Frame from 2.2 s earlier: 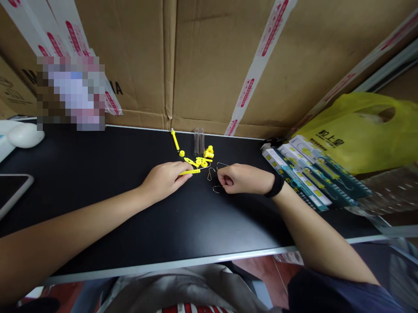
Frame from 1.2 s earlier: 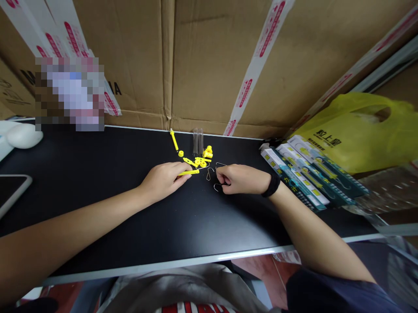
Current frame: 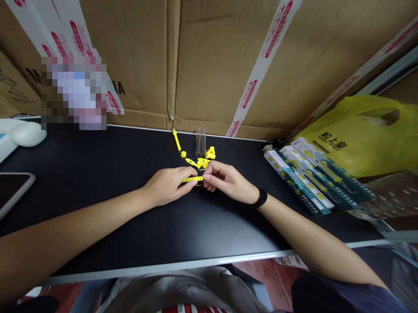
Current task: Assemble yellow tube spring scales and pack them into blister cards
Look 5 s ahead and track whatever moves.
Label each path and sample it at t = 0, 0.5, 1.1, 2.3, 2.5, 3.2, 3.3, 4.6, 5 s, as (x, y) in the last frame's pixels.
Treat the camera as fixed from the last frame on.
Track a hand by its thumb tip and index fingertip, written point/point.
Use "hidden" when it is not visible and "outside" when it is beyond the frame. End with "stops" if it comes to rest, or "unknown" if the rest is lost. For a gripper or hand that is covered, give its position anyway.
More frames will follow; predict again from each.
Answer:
yellow scale rod with spring: (189, 179) (195, 180) (196, 185) (196, 184) (196, 183) (197, 185) stops
left hand: (195, 181)/(195, 179) (200, 181)/(196, 184) (200, 185)/(198, 193) (196, 187)/(192, 195) (197, 185)/(195, 194) (196, 187)/(194, 196) (196, 186)/(194, 196) (197, 187)/(198, 197) (198, 187)/(198, 197)
right hand: (203, 177)/(207, 181) (203, 176)/(208, 182) (200, 183)/(206, 186) (202, 188)/(205, 191) (201, 187)/(206, 190) (200, 188)/(210, 188) (200, 188)/(210, 188) (197, 183)/(210, 185) (198, 182)/(210, 186)

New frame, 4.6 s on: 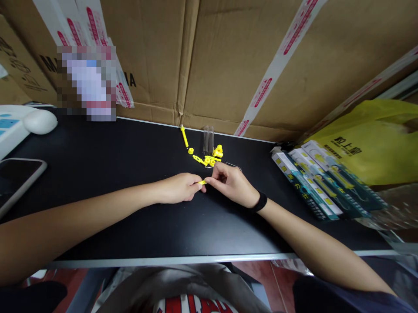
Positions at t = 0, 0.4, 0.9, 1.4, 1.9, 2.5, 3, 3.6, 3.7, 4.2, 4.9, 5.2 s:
yellow scale rod with spring: (201, 183) (201, 183) (201, 181) (205, 183) (207, 169) (210, 152) (201, 172) (187, 160) (187, 162) (197, 162) (196, 174) (195, 175)
metal wire hook: hidden hidden hidden hidden hidden hidden hidden (192, 187) (181, 192) (164, 197) (165, 200) (165, 201)
left hand: (204, 183)/(204, 194) (204, 184)/(204, 194) (204, 184)/(208, 179) (210, 184)/(210, 169) (209, 185)/(211, 168) (199, 154)/(198, 148) (203, 159)/(205, 157) (194, 146)/(197, 147) (196, 148)/(200, 149) (203, 162)/(205, 159) (207, 173)/(210, 174) (206, 176)/(207, 177)
right hand: (204, 179)/(217, 183) (205, 179)/(217, 183) (207, 176)/(219, 181) (209, 176)/(217, 180) (208, 182)/(212, 191) (220, 157)/(220, 167) (203, 187)/(204, 189) (203, 195)/(194, 203) (203, 196)/(194, 203) (210, 178)/(210, 185) (218, 162)/(216, 160) (220, 160)/(219, 160)

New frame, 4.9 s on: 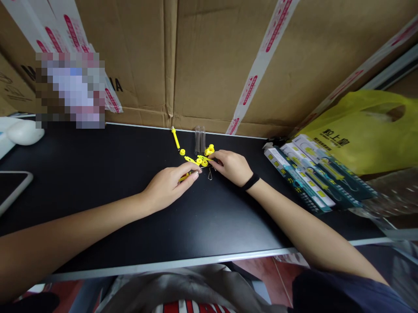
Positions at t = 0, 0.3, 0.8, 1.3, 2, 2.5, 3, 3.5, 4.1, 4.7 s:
metal wire hook: (156, 204) (156, 206) (156, 208) (163, 209) (167, 210) (167, 210) (166, 210) (166, 211) (166, 211) (168, 214)
flat yellow slotted piece: (206, 159) (207, 158) (211, 153) (203, 161) (202, 172) (206, 176) (207, 179) (206, 180) (207, 178) (201, 180)
left hand: (197, 175)/(201, 174) (197, 177)/(198, 178) (194, 169)/(196, 171) (193, 167)/(195, 171) (195, 171)/(194, 174) (197, 174)/(195, 178) stops
right hand: (210, 162)/(209, 160) (212, 160)/(212, 160) (212, 161)/(219, 161) (207, 168)/(206, 160) (202, 173)/(200, 172) (201, 168)/(207, 181) (201, 170)/(208, 184) (200, 172)/(206, 185) (202, 169)/(208, 184) (200, 173)/(205, 187)

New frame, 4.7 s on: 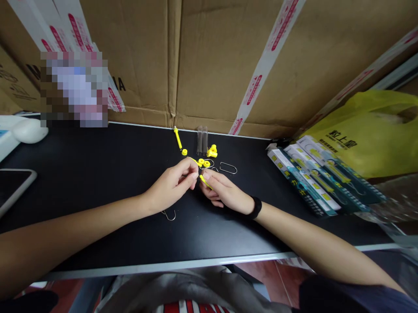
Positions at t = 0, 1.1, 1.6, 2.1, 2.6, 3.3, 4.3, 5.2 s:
yellow scale rod with spring: hidden (176, 196) (168, 203) (173, 199) (180, 193) (180, 200) (174, 200) (170, 204)
metal wire hook: (169, 215) (172, 217) (172, 213) (167, 220) (162, 224) (163, 226) (166, 229) (159, 230)
flat yellow slotted piece: (204, 181) (201, 180) (207, 178) (203, 176) (208, 176) (208, 175) (200, 165) (203, 169)
clear plastic tube: (205, 141) (205, 141) (205, 141) (205, 141) (205, 141) (205, 141) (205, 141) (229, 141)
left hand: (199, 175)/(195, 179) (201, 171)/(194, 176) (202, 172)/(195, 176) (202, 171)/(196, 182) (200, 172)/(194, 185) (206, 180)/(208, 190) (199, 173)/(194, 181) (200, 178)/(195, 185)
right hand: (202, 174)/(207, 188) (202, 177)/(205, 187) (203, 174)/(208, 182) (205, 175)/(207, 181) (205, 178)/(207, 180) (211, 172)/(203, 173) (210, 139)/(213, 145) (230, 136)/(229, 148)

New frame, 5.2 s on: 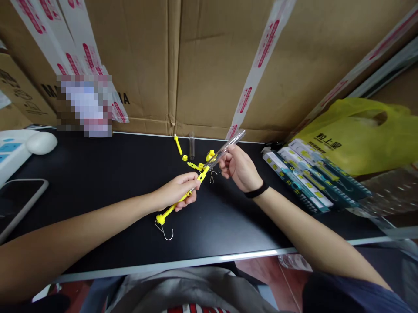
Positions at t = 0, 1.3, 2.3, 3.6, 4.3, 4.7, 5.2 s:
yellow scale rod with spring: (174, 206) (199, 176) (203, 175) (216, 168) (219, 168) (218, 170) (217, 172)
metal wire hook: (165, 231) (168, 207) hidden hidden hidden hidden hidden
flat yellow slotted piece: (204, 173) (218, 160) (230, 155) (251, 133) (259, 132) (257, 132) (262, 143)
clear plastic tube: (226, 147) (229, 149) (235, 150) (246, 136) (237, 151) (236, 153) (235, 158)
left hand: (201, 182)/(196, 188) (202, 180)/(198, 186) (203, 180)/(206, 186) (208, 182)/(205, 190) (207, 184)/(199, 193) (207, 185)/(199, 193) (203, 183)/(199, 190)
right hand: (226, 142)/(226, 152) (229, 145)/(226, 153) (214, 164)/(209, 164) (221, 161)/(219, 157) (213, 177)/(208, 172) (210, 181)/(207, 176) (204, 182)/(205, 176)

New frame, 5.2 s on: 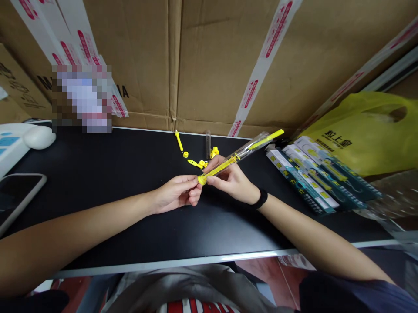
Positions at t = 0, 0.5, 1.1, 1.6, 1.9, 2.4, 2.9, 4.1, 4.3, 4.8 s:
yellow scale rod with spring: (218, 170) (213, 169) (213, 171) (190, 146) (190, 147) (190, 150) (190, 150) (191, 155) (188, 151) (176, 140)
flat yellow slotted piece: (267, 139) (256, 146) (266, 154) (228, 134) (225, 136) (226, 140) (226, 140) (226, 153) (222, 149) (212, 128)
clear plastic tube: (238, 156) (230, 159) (235, 163) (206, 142) (204, 143) (204, 146) (204, 146) (204, 153) (201, 150) (190, 136)
yellow plastic end cap: (216, 151) (216, 151) (216, 151) (216, 151) (216, 153) (218, 156) (217, 158) (222, 158) stops
left hand: (203, 181)/(199, 188) (206, 177)/(196, 188) (204, 173)/(202, 179) (176, 145)/(175, 158) (175, 146)/(174, 158) (175, 147)/(175, 159) (175, 147)/(174, 159) (178, 149)/(173, 161) (175, 147)/(171, 158) (164, 139)/(164, 152)
right hand: (205, 180)/(206, 174) (202, 180)/(202, 174) (205, 182)/(199, 171) (220, 158)/(218, 159) (218, 158)/(215, 152) (219, 153)/(215, 153) (212, 153)/(212, 151) (235, 154)/(234, 154) (229, 157)/(230, 157) (233, 158)/(231, 159)

